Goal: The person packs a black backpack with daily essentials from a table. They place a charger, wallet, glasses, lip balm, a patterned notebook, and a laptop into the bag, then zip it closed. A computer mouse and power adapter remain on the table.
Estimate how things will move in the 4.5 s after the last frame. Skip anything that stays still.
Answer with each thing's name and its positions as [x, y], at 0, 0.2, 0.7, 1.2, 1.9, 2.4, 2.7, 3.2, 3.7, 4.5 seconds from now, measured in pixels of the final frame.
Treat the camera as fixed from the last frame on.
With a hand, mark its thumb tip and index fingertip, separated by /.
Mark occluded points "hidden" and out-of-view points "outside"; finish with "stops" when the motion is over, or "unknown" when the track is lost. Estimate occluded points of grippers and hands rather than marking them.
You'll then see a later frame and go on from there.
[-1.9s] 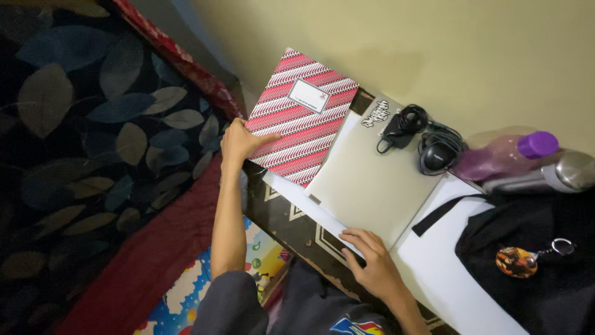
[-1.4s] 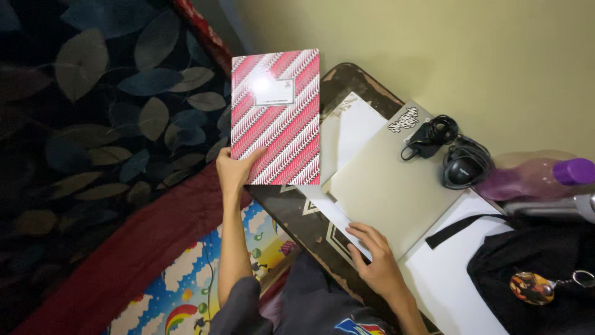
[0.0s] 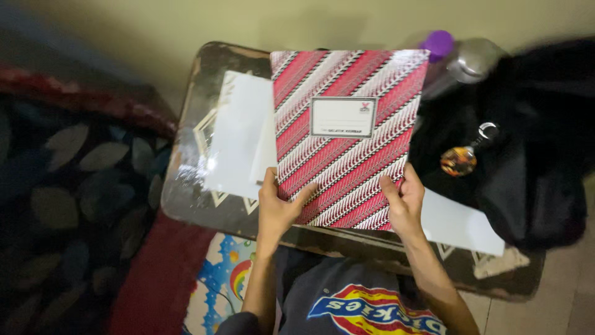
red and white patterned notebook: [344, 140] [366, 161] [589, 222] outside outside outside outside outside outside outside
black backpack: [511, 144] [511, 144] [511, 144] [533, 184] [558, 186] [566, 193] [574, 200] [590, 197] outside outside
left hand: [313, 186]/[291, 173] [336, 173]/[322, 147] [515, 213]/[505, 197] [560, 137]/[581, 116] [558, 179]/[573, 173] [542, 146]/[536, 133] [563, 141]/[559, 131] [560, 145]/[582, 131] [541, 134]/[557, 109] outside
right hand: [383, 177]/[384, 162] [413, 206]/[417, 187] outside outside outside outside outside outside outside outside

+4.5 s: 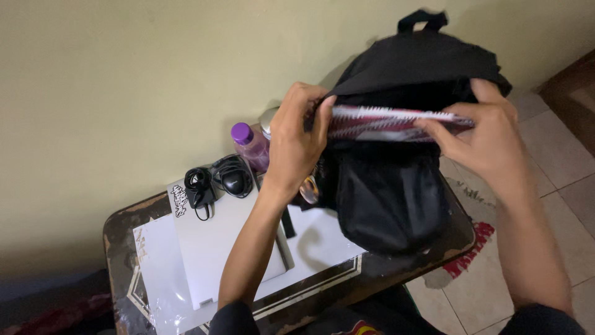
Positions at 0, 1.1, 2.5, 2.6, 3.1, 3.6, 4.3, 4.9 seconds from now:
red and white patterned notebook: [390, 124] [380, 91] stops
black backpack: [400, 149] [397, 118] [377, 148] stops
left hand: [333, 101]/[324, 97] [311, 100]/[304, 99] [258, 259]/[250, 253] [253, 258]/[246, 253] [252, 252]/[244, 249] [253, 252]/[246, 249] [254, 251]/[247, 248] [213, 212]/[172, 200]
right hand: [419, 127]/[438, 112] [442, 92]/[453, 76] [285, 264]/[280, 257] [280, 268]/[273, 260] [269, 255]/[265, 241] [224, 215]/[232, 178] [214, 200]/[220, 165] [215, 199]/[215, 166]

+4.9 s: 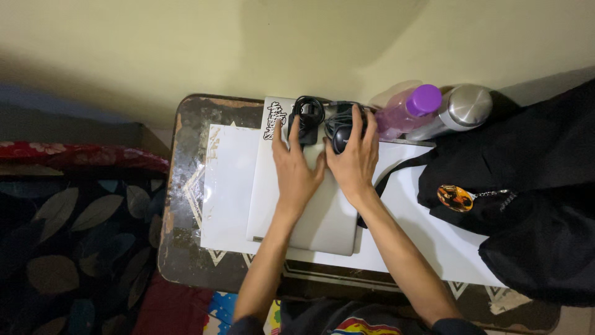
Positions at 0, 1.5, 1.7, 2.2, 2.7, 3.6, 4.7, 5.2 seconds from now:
black wired mouse: [344, 128] [421, 241] [449, 269] [412, 234] [397, 216] [390, 214] [416, 239] [416, 239]
black power adapter with coiled cable: [306, 120] [336, 164] [339, 167] [376, 171] [373, 172] [381, 174] [393, 184] [393, 184]
left hand: [322, 154]/[293, 119] [350, 179]/[341, 147] [355, 180]/[345, 149] [388, 188]/[388, 154] [386, 187]/[384, 154] [391, 190]/[391, 156] [364, 209]/[358, 186] [303, 206]/[268, 189]
right hand: [328, 139]/[357, 105] [413, 254]/[445, 233] [439, 279]/[478, 260] [408, 249]/[436, 222] [392, 229]/[420, 200] [387, 229]/[398, 205] [446, 257]/[450, 251] [355, 244]/[367, 214]

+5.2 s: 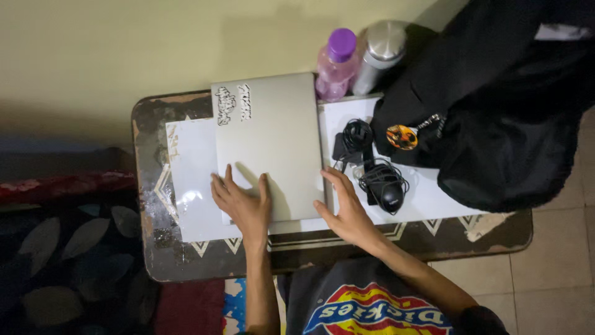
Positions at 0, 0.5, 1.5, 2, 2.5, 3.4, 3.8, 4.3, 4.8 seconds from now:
black backpack: [497, 107] [497, 107] [497, 107] [497, 107] [497, 107] [497, 107] [492, 125] [496, 121] [523, 115]
silver laptop with stickers: [270, 149] [262, 151] [246, 171] [255, 192] [347, 164] outside outside outside outside
left hand: [264, 178]/[226, 168] [242, 174]/[207, 169] [223, 199]/[214, 207] [226, 221]/[222, 214] [288, 199]/[276, 197] [512, 78]/[529, 64] [511, 95]/[549, 44] [501, 107]/[498, 96] [514, 104]/[522, 94]
right hand: [317, 202]/[323, 171] [310, 191]/[322, 165] [300, 187]/[308, 169] [304, 208]/[307, 174] [400, 175]/[400, 159] outside outside outside outside

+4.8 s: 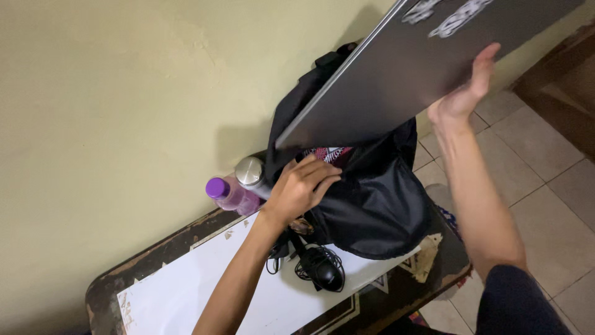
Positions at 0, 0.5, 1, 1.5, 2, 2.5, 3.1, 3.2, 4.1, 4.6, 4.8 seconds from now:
black backpack: [358, 177] [358, 176] [355, 184] [362, 194] [365, 200] [372, 198] [364, 199] [365, 201] [374, 203] [374, 188] [378, 183]
silver laptop with stickers: [409, 70] [376, 64] [359, 74] [350, 91] [353, 107] [368, 127] [366, 148] [367, 150] [375, 169] stops
left hand: [336, 181]/[336, 173] [322, 167]/[314, 159] [319, 162]/[312, 160] [321, 165]/[313, 160] [324, 177]/[319, 172] [330, 195]/[331, 188] [315, 184]/[315, 178] [293, 179]/[299, 166] [307, 180]/[291, 178] [340, 172]/[323, 168] [343, 171]/[324, 142]
right hand: [493, 57]/[478, 30] [465, 21]/[482, 7] [416, 37]/[442, 21] [396, 82]/[396, 76] [405, 89]/[402, 78] [455, 70]/[433, 74] [415, 120]/[410, 115] [413, 134]/[411, 123] [399, 159]/[419, 130] [368, 146]/[386, 123] [394, 133]/[392, 121]

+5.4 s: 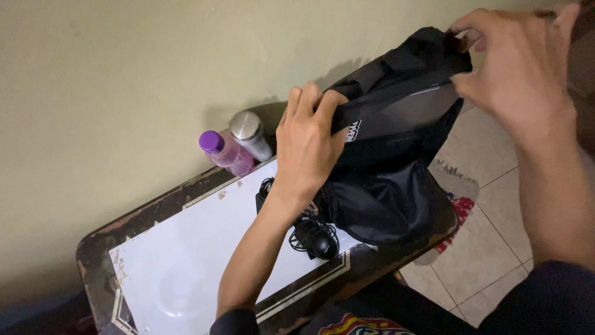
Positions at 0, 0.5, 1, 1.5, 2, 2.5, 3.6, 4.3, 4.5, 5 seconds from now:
black backpack: [386, 149] [396, 146] [397, 139] [393, 142] [390, 141] [397, 141] [392, 138] [406, 133] [397, 129] [380, 121]
left hand: [344, 130]/[341, 103] [338, 121]/[339, 97] [341, 104]/[330, 92] [339, 106]/[331, 92] [338, 105]/[328, 93] [332, 111]/[327, 97] [311, 102]/[309, 93] [327, 83]/[325, 75] [322, 78]/[319, 74] [304, 51]/[298, 43]
right hand: [472, 76]/[467, 48] [485, 76]/[473, 33] [449, 126]/[473, 135] [437, 123]/[450, 113] [433, 121]/[442, 125] [452, 116]/[460, 128] [470, 76]/[468, 66] [503, 53]/[531, 26] [493, 46]/[485, 41] [475, 22]/[468, 36]

